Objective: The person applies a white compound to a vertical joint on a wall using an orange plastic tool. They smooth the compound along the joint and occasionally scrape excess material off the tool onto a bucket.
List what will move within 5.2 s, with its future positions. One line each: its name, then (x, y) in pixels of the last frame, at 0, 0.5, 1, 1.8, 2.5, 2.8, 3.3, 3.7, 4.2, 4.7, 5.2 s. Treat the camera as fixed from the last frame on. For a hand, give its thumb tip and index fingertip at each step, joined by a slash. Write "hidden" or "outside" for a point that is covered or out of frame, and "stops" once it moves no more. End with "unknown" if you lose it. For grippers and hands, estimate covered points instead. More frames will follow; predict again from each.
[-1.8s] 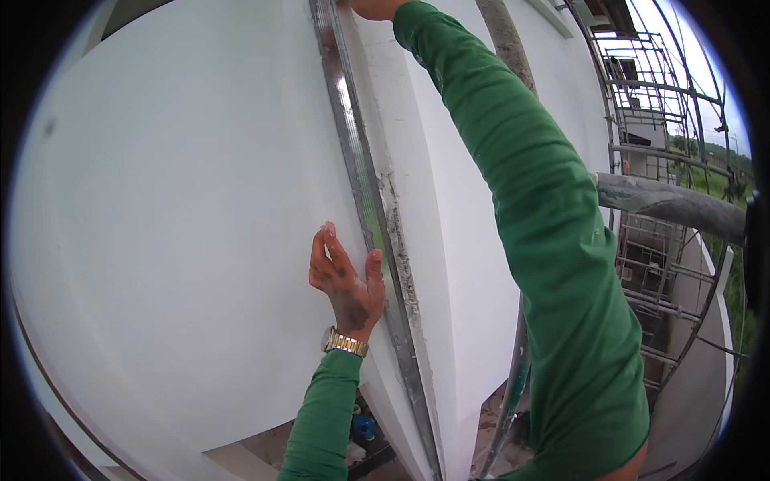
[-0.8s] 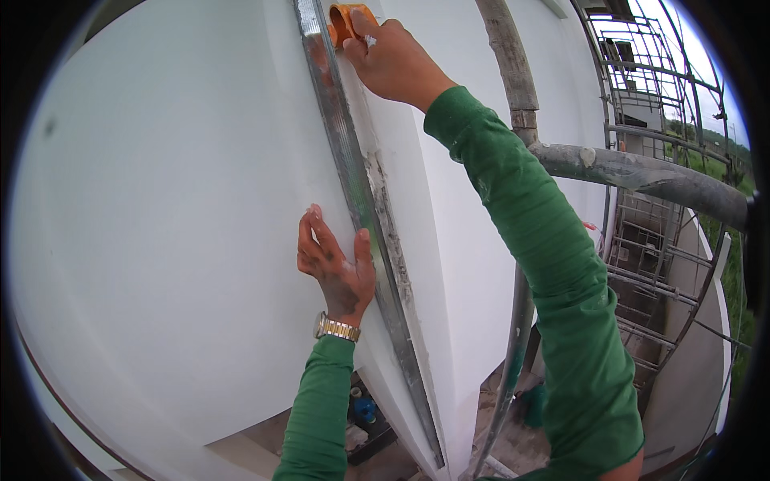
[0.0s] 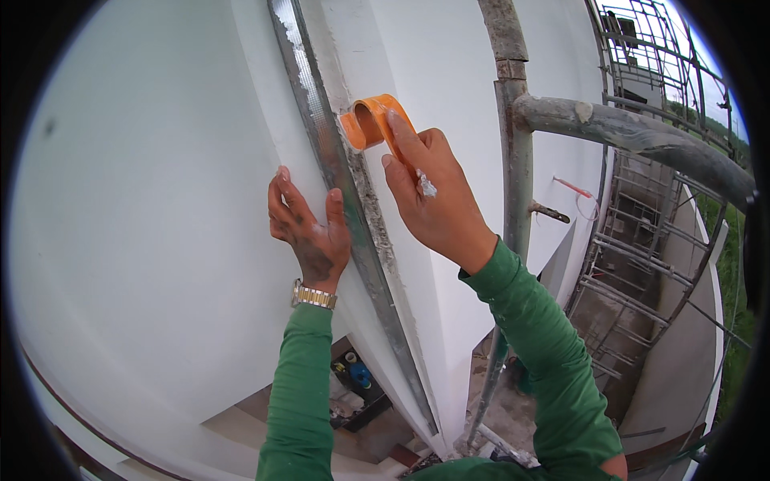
orange S-shaped plastic tool: (378, 123) (410, 118) (387, 42) (383, 22) (374, 39) outside (380, 22) (394, 57) outside outside hidden
left hand: (337, 190)/(279, 168) (346, 190)/(280, 168) (353, 192)/(289, 170) (351, 191)/(290, 169) (351, 191)/(291, 170) (351, 191)/(292, 170) (353, 192)/(293, 171) (352, 190)/(293, 169) (356, 195)/(299, 171) unknown
right hand: (390, 165)/(396, 114) (446, 128)/(436, 118) (386, 59)/(400, 33) (395, 38)/(414, 12) (379, 58)/(387, 29) outside outside (397, 75)/(408, 44) outside outside outside

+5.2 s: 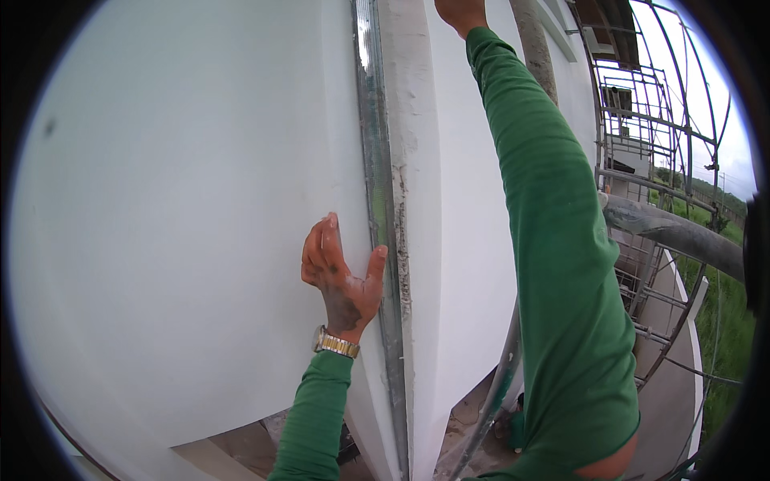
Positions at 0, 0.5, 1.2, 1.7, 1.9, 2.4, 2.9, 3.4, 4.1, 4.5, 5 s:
orange S-shaped plastic tool: hidden hidden hidden (438, 162) (442, 165) (433, 147) hidden hidden (398, 30) (437, 153) (434, 319)
left hand: (381, 250)/(331, 218) (374, 251)/(324, 218) (369, 250)/(313, 217) (373, 247)/(319, 216) (376, 247)/(319, 214) (375, 245)/(320, 213) (373, 250)/(321, 218) (375, 251)/(320, 218) (371, 251)/(316, 219) (356, 244)/(306, 213) (345, 247)/(305, 217)
right hand: outside outside (417, 5)/(409, 4) (444, 179)/(453, 156) (443, 187)/(458, 156) (433, 167)/(450, 138) (418, 20)/outside outside (420, 12)/(420, 2) (432, 169)/(444, 147) (436, 337)/(446, 311)

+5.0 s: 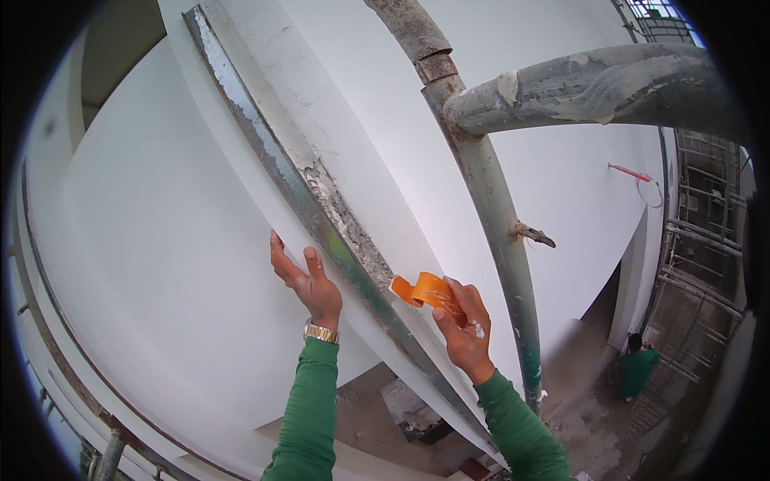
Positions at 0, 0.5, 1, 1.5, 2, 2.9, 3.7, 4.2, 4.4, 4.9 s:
orange S-shaped plastic tool: (431, 292) (434, 307) (369, 420) (369, 374) (304, 144) (276, 129) (262, 93) (254, 82) stops
left hand: (308, 249)/(276, 234) (346, 291)/(321, 272) (363, 437)/(379, 427) (346, 396)/(378, 357) (375, 287)/(318, 274) (380, 288)/(321, 275) unknown
right hand: (434, 312)/(446, 281) (447, 350)/(448, 305) (402, 437)/(380, 429) (369, 404)/(389, 363) (298, 157)/(327, 126) (253, 123)/(294, 98) (229, 78)/(264, 65) (220, 66)/(247, 53) (220, 62)/(248, 45) (216, 52)/(242, 39)

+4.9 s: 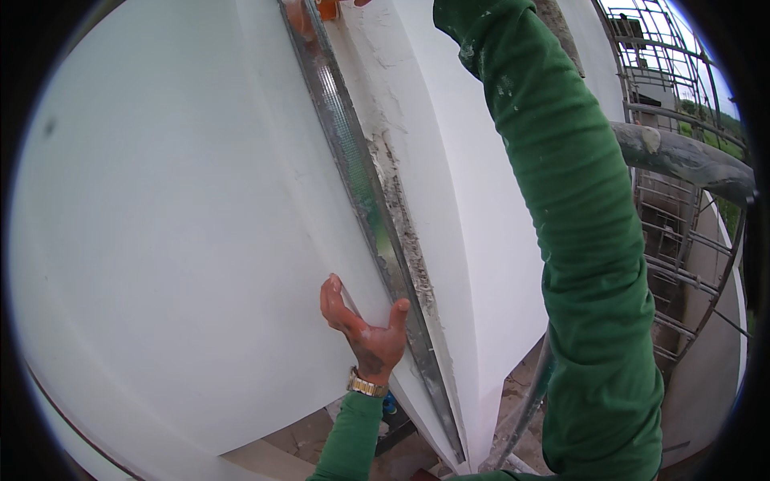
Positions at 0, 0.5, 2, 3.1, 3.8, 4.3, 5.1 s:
orange S-shaped plastic tool: (328, 7) hidden hidden hidden (392, 457) (432, 351) (375, 29)

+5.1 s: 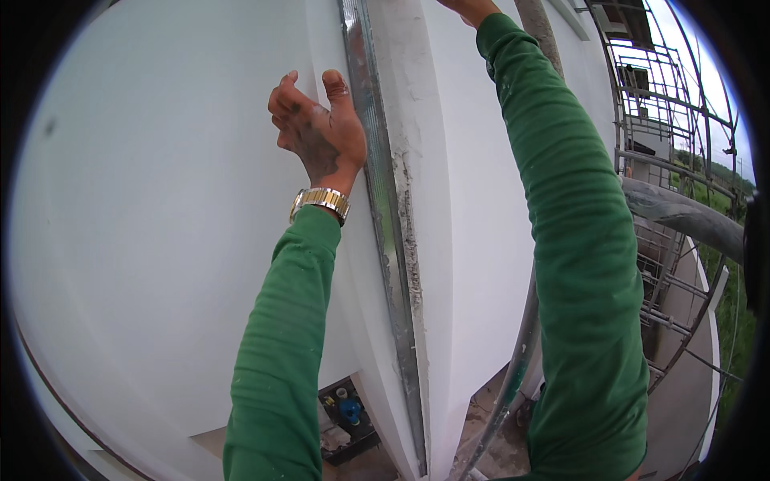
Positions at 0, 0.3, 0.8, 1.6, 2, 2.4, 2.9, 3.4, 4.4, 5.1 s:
orange S-shaped plastic tool: (404, 70) (399, 11) (405, 25) (414, 49) (412, 53) (410, 57) (405, 56) (430, 153) hidden hidden
left hand: (338, 73)/(294, 79) (318, 79)/(276, 84) (329, 78)/(287, 82) (336, 81)/(288, 81) (341, 75)/(292, 77) (341, 82)/(289, 75) (348, 80)/(293, 72) (337, 78)/(283, 71) (343, 81)/(287, 79) (347, 82)/(290, 78)
right hand: outside outside outside (431, 59)/(432, 33) outside (428, 64)/(432, 40) (424, 46)/(428, 19) (435, 176)/(440, 140) outside outside

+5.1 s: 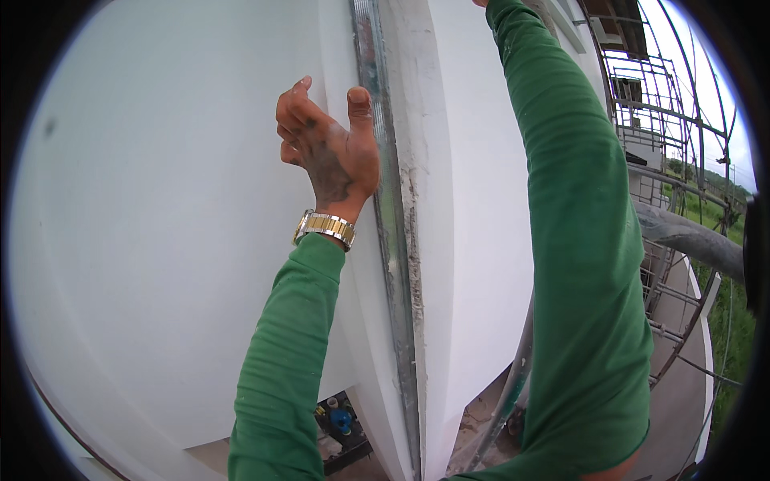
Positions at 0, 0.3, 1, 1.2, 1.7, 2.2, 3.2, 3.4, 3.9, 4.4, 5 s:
left hand: (370, 92)/(308, 83) (375, 91)/(310, 82) (385, 90)/(319, 79) (369, 93)/(310, 82) (379, 91)/(312, 79) (338, 91)/(291, 91) (387, 94)/(318, 85) (373, 92)/(309, 85) (366, 89)/(304, 85) (366, 89)/(304, 83) (347, 91)/(291, 86)
right hand: outside outside outside outside outside outside outside outside outside outside (407, 43)/(409, 49)

